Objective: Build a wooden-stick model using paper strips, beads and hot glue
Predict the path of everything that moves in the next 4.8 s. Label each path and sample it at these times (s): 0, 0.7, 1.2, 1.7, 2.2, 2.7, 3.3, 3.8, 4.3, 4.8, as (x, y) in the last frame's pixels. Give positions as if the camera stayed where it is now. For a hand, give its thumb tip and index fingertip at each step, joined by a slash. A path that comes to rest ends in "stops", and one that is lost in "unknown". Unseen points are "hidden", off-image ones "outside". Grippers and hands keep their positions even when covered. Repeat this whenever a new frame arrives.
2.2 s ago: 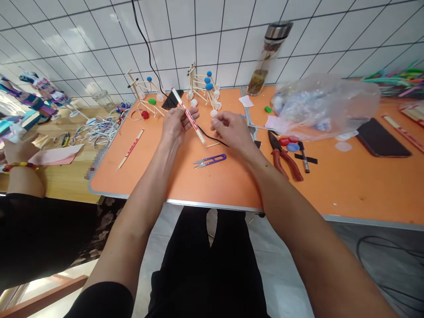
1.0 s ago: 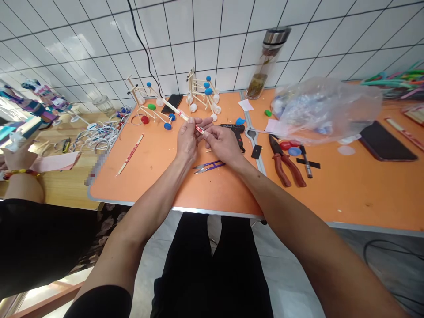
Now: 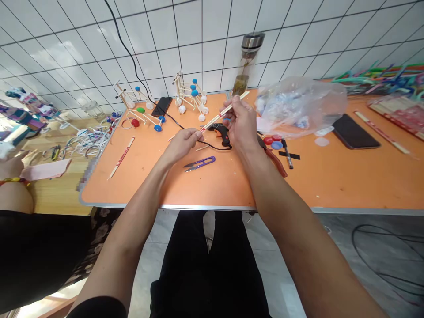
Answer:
pair of wooden chopsticks: (227, 109) (235, 108) (229, 113) (210, 120) (210, 122) (209, 125) (209, 125) (209, 126) (178, 110) (175, 112)
red-printed plastic chopstick wrapper: (201, 131) (188, 187) (170, 265) hidden hidden hidden hidden hidden hidden hidden
left hand: (204, 131)/(201, 141) (172, 120)/(166, 132) (215, 253)/(228, 237) (195, 114)/(190, 121) (209, 134)/(204, 138) (210, 139)/(208, 138) (212, 142)/(208, 141) (212, 144)/(207, 141) (194, 117)/(189, 120) (191, 114)/(187, 117)
right hand: (235, 83)/(225, 103) (253, 80)/(239, 98) (243, 83)/(232, 102) (212, 97)/(216, 110) (204, 108)/(212, 118) (199, 110)/(210, 122) (199, 108)/(211, 122) (198, 109)/(210, 122) (196, 112)/(204, 120) (191, 131)/(196, 137)

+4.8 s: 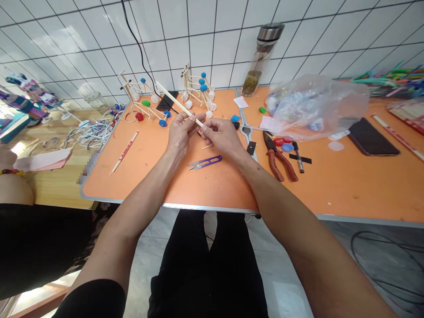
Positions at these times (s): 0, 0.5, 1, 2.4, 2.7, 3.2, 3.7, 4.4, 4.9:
pair of wooden chopsticks: (182, 107) (182, 113) (183, 113) (197, 137) (197, 136) (196, 137) (197, 135) (187, 134) (190, 132)
left hand: (199, 109)/(195, 113) (182, 97)/(178, 102) (175, 95)/(173, 98) (213, 134)/(205, 135) (213, 130)/(205, 137) (208, 133)/(204, 140) (207, 133)/(206, 138) (197, 127)/(198, 131) (200, 127)/(200, 129)
right hand: (198, 128)/(203, 135) (207, 129)/(209, 134) (209, 129)/(210, 133) (198, 114)/(211, 127) (199, 115)/(210, 126) (202, 123)/(210, 128) (205, 120)/(209, 127) (214, 139)/(209, 143) (217, 142)/(213, 145)

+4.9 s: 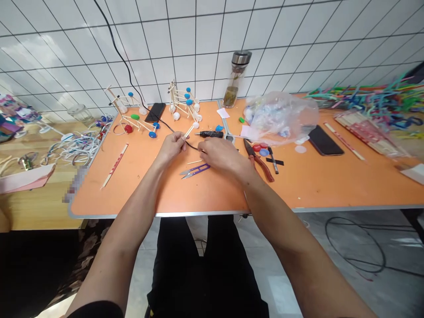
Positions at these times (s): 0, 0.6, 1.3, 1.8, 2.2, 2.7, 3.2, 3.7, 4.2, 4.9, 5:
pair of wooden chopsticks: (180, 143) (181, 143) (178, 141) (180, 136) (194, 132) (194, 138) (185, 131) (192, 131) (185, 127) (185, 131) (184, 131)
red-handled long-nose pliers: (254, 157) (254, 158) (236, 119) (217, 126) (232, 110) (228, 113) (215, 120) (204, 132) (211, 128) stops
left hand: (189, 139)/(189, 140) (186, 138)/(190, 139) (186, 134)/(189, 135) (189, 131)/(188, 129) (202, 135)/(206, 133) (207, 137)/(204, 139) (199, 122)/(194, 124) (207, 121)/(202, 126) (202, 118)/(194, 122) (195, 125)/(195, 128) (195, 126)/(195, 129)
right hand: (205, 152)/(202, 154) (253, 162)/(259, 157) (225, 125)/(225, 122) (210, 131)/(210, 130) (218, 112)/(220, 121) (209, 127)/(217, 121) (207, 128)/(208, 130) (202, 127)/(201, 143) (206, 137)/(204, 141) (208, 135)/(204, 142) unknown

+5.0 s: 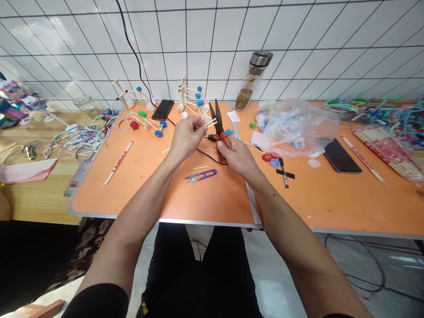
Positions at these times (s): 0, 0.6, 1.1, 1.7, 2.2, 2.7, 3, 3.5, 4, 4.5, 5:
red-handled long-nose pliers: (220, 134) (219, 135) (221, 135) (224, 134) (221, 135) (221, 136) (221, 136) (221, 136) (222, 135) (224, 133) (236, 127)
left hand: (204, 128)/(204, 132) (201, 130)/(203, 134) (203, 131)/(205, 134) (207, 129)/(207, 134) (210, 134)/(208, 136) (208, 136)/(205, 140) (208, 138)/(205, 142) (209, 138)/(207, 140) (212, 136)/(208, 139) (211, 134)/(208, 137) (205, 127)/(200, 129)

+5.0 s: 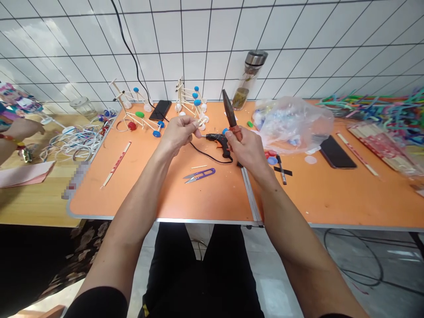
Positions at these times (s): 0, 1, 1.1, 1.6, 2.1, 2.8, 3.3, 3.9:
pair of wooden chopsticks: (185, 133) (192, 137) (193, 137) (193, 138) (179, 128) (186, 135) (199, 144) (202, 145)
red-handled long-nose pliers: (233, 125) (225, 132) (224, 132) (222, 131) (228, 136) (205, 188) (209, 185) (209, 185)
left hand: (202, 126)/(198, 128) (216, 131)/(215, 133) (216, 131)/(214, 133) (215, 132)/(214, 134) (198, 110)/(197, 109) (207, 121)/(203, 128) (223, 140)/(217, 144) (225, 130)/(216, 136)
right hand: (224, 131)/(225, 137) (219, 139)/(218, 144) (219, 139)/(218, 144) (219, 140)/(219, 145) (222, 145)/(227, 148) (211, 174)/(209, 172) (227, 133)/(220, 133) (223, 138)/(224, 140)

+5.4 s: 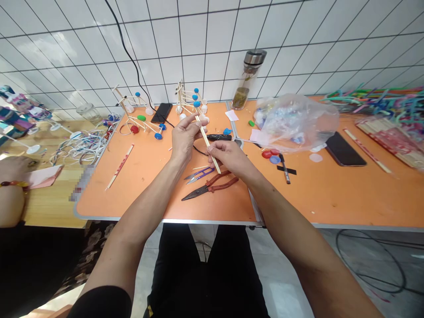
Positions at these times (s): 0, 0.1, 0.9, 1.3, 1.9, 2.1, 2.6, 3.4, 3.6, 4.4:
pair of wooden chopsticks: (207, 143) (207, 143) (207, 147) (209, 150) (259, 116) (260, 116) (257, 116) (214, 92) (201, 73) (183, 80)
left hand: (206, 115)/(199, 111) (206, 116)/(199, 112) (197, 124)/(195, 122) (200, 130)/(202, 126) (218, 129)/(217, 132) (222, 129)/(219, 132) (222, 132)/(218, 133) (194, 124)/(194, 121) (191, 127)/(191, 124) (195, 131)/(195, 129)
right hand: (205, 150)/(208, 155) (205, 150)/(208, 156) (205, 141)/(208, 150) (209, 147)/(199, 147) (248, 112)/(246, 118) (253, 107)/(253, 120) (248, 106)/(251, 122) (201, 91)/(210, 96) (184, 76)/(197, 82) (174, 84)/(183, 88)

